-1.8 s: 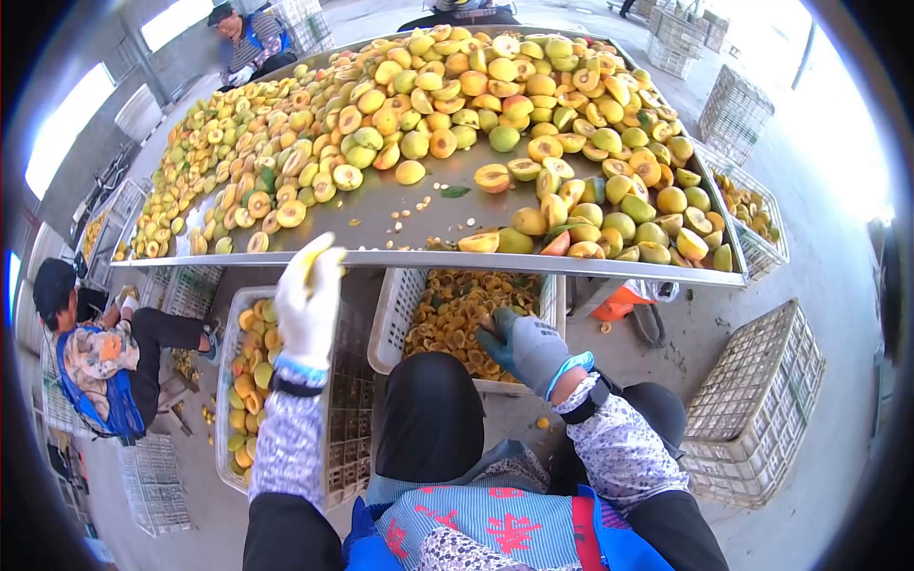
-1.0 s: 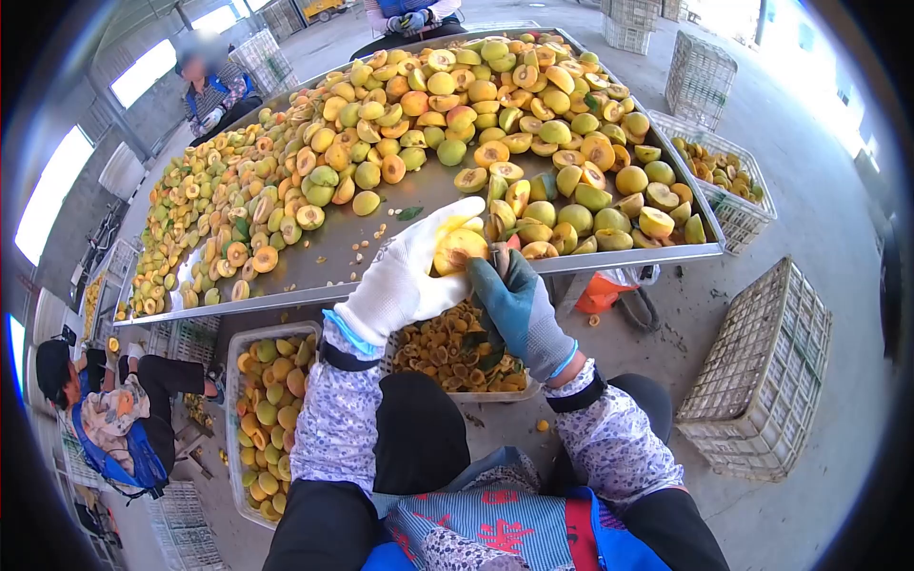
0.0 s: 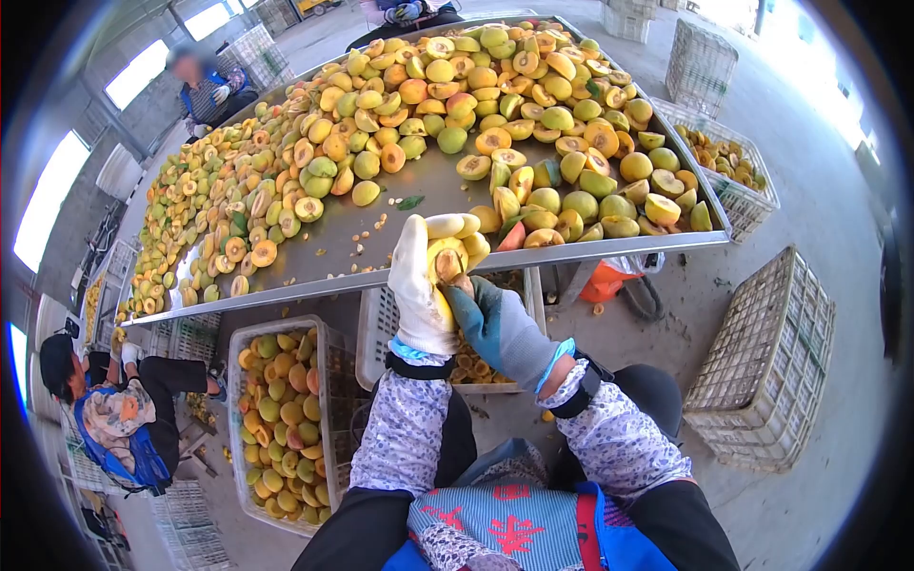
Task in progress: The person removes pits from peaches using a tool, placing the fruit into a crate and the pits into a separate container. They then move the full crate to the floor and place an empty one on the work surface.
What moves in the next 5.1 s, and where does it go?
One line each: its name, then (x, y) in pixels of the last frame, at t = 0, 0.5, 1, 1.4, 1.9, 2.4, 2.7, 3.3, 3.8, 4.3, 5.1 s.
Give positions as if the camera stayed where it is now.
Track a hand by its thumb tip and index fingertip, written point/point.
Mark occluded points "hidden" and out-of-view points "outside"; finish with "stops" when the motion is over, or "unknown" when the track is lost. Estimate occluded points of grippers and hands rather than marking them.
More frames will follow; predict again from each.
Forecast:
metal pitting tool: (460, 277) (453, 303) (461, 317) (465, 320) (471, 324) (476, 328) (492, 300) (476, 261) (461, 286) hidden hidden
yellow peach half: (447, 261) (456, 284) (406, 257) (262, 409) hidden hidden hidden hidden hidden hidden hidden
yellow peach half: (473, 166) (473, 166) (473, 166) (473, 166) (473, 166) (463, 137) (473, 151) (456, 251) (451, 270) (473, 282) (231, 363)
left hand: (408, 228)/(448, 224) (458, 237)/(477, 273) (367, 223)/(401, 216) (275, 410)/(265, 398) (293, 481)/(274, 474) (481, 148)/(451, 130) (488, 169)/(482, 156) (409, 225)/(454, 200) (411, 228)/(462, 233) (444, 228)/(482, 273) (242, 343)/(246, 352)
right hand: (449, 293)/(446, 298) (453, 306)/(460, 355) (456, 332)/(465, 336) (477, 335)/(473, 322) (455, 344)/(473, 342) (475, 339)/(487, 333) (490, 309)/(504, 310) (473, 286)/(475, 282) (457, 304)/(453, 307) (464, 307)/(479, 356) (467, 339)/(484, 334)

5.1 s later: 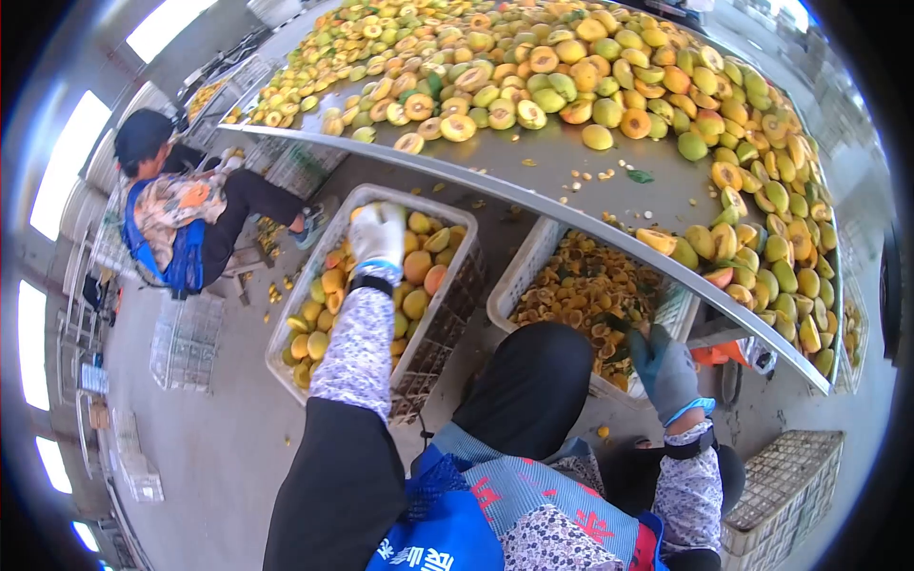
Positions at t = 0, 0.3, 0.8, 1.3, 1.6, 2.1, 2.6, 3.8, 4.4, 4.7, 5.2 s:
metal pitting tool: hidden hidden hidden (702, 306) (731, 281) (713, 291) (693, 297) (691, 319) (680, 306) (663, 300) hidden
yellow-green peach half: (733, 201) (733, 201) (730, 196) (682, 161) (683, 240) (674, 255) (664, 271) (662, 288) (665, 282) (644, 253) (581, 247)
left hand: (388, 202)/(382, 212) (388, 223)/(370, 222) (761, 221)/(737, 196) (720, 136)/(738, 150) (714, 197)/(744, 222) (709, 214)/(733, 235) (703, 232)/(721, 244) (728, 266)/(721, 300) (703, 235)/(721, 281) (654, 197)/(694, 213) (558, 206)/(580, 216)
right hand: (636, 337)/(648, 341) (628, 327)/(636, 331) (639, 339)/(647, 340) (698, 316)/(698, 319) (724, 302)/(714, 308) (706, 309)/(701, 312) (687, 313)/(676, 310) (699, 317)/(678, 374) (686, 320)/(670, 368) (660, 324)/(646, 363) (630, 335)/(634, 327)

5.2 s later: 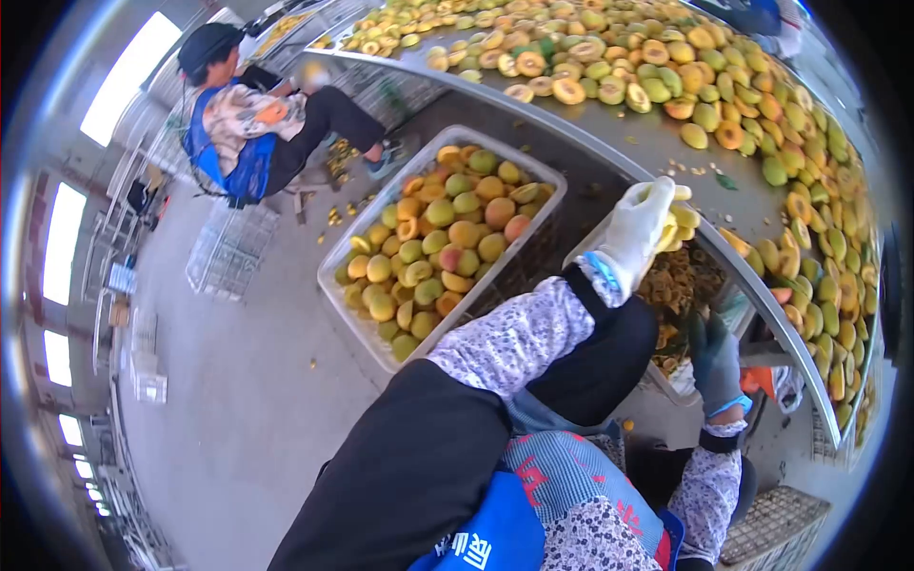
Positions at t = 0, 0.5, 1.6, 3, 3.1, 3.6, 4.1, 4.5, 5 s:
yellow-green peach half: (668, 228) (334, 255) hidden hidden hidden hidden hidden hidden hidden
white crate of pitted peach halves: (440, 243) (440, 243) (438, 245) (437, 255) (435, 254) (446, 253) (479, 258) (457, 266) (438, 268)
left hand: (669, 178)/(683, 194) (343, 249)/(331, 244) (354, 301)/(352, 305) (358, 310)/(358, 325) (357, 309)/(357, 323) (357, 314)/(357, 330) (356, 310)/(360, 318) (331, 314)/(338, 323) (339, 305)/(337, 311)
right hand: (695, 323)/(699, 317) (672, 324)/(676, 331) (761, 236)/(769, 247) (450, 210)/(447, 203) (433, 245)/(425, 234) (499, 159)/(516, 154) (566, 149)/(567, 147) (546, 160)/(547, 159) (518, 169)/(525, 172)

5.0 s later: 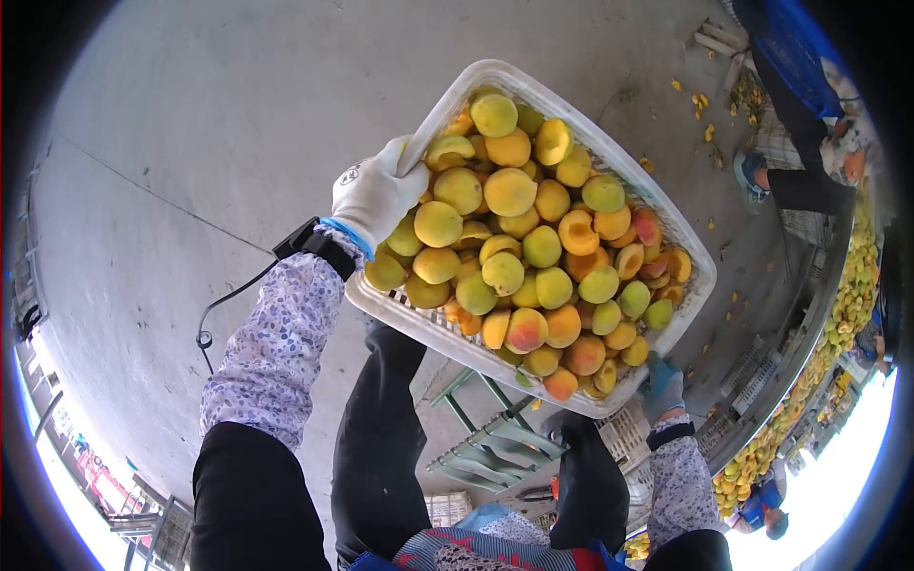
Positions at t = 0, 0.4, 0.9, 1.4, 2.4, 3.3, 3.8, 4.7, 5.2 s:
white crate of pitted peach halves: (531, 240) (544, 250) (565, 268) (599, 360) stops
dirty empty white crate: (504, 529) (504, 529) (504, 529) (504, 529) (504, 529) (504, 529) (504, 529) (506, 534) outside
yellow peach scrap: hidden hidden hidden hidden (624, 474) (638, 487) hidden hidden hidden
small round peach scrap: (442, 558) (442, 558) (442, 558) (442, 558) (442, 558) (595, 477) hidden hidden hidden
left hand: (425, 169)/(413, 150) (428, 170)/(413, 147) (365, 190)/(322, 171) (587, 421)/(585, 402) (624, 479)/(633, 469) (635, 489)/(642, 488) (598, 498)/(605, 490) (564, 547)/(571, 534) outside/(556, 557)
right hand: (652, 353)/(649, 353) (649, 349)/(646, 344) (616, 332)/(614, 323) (658, 443)/(653, 438) (491, 561)/(478, 567) (595, 478)/(597, 477) (574, 455)/(577, 451) (495, 559)/(490, 548) outside

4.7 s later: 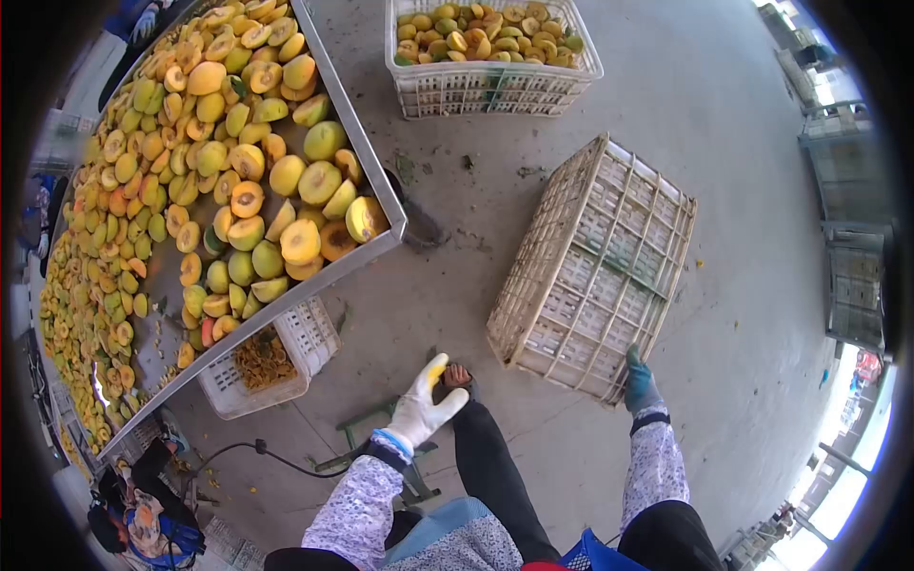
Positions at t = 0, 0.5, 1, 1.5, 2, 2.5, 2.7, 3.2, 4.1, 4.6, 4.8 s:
metal pitting tool: (172, 351) (172, 351) (172, 351) (172, 351) (159, 332) (122, 338) (179, 413) (713, 341) (671, 26) (582, 20) (581, 20)
dirty empty white crate: (593, 271) (603, 310) outside (198, 565) (213, 482) (237, 476) stops
white green-striped crate of unpitted peach halves: (490, 50) (490, 50) (490, 50) (490, 50) (490, 50) (490, 50) (490, 50) (490, 50) (490, 50) (482, 21) (484, 35)
left hand: (461, 395)/(438, 358) (503, 452)/(488, 413) unknown
right hand: (630, 348)/(616, 350) (667, 421)/(658, 393) unknown

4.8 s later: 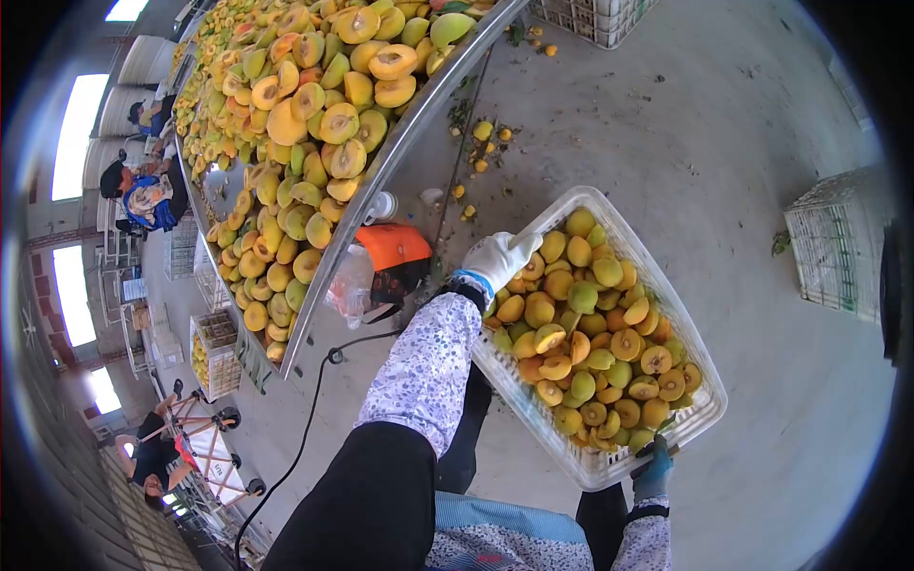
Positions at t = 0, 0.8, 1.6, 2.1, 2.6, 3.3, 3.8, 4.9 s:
metal pitting tool: (668, 450) hidden hidden hidden (183, 62) (176, 44) (173, 35) (188, 14)
white green-striped crate of unpitted peach halves: (597, 340) (311, 519) (226, 361) (169, 313) (125, 213) (241, 132) (241, 177) (122, 134)
left hand: (542, 235)/(522, 249) (196, 464)/(232, 496) (241, 449)/(271, 435) (180, 419)/(205, 403) (95, 310)/(112, 296) (88, 141)/(101, 149) (185, 285)/(213, 254) (76, 213)/(94, 206)
right hand: (662, 432)/(653, 443) outside (201, 262)/(249, 277) (193, 157)/(194, 182) (200, 80)/(192, 88) outside (169, 55)/(186, 50) (180, 30)/(192, 26)

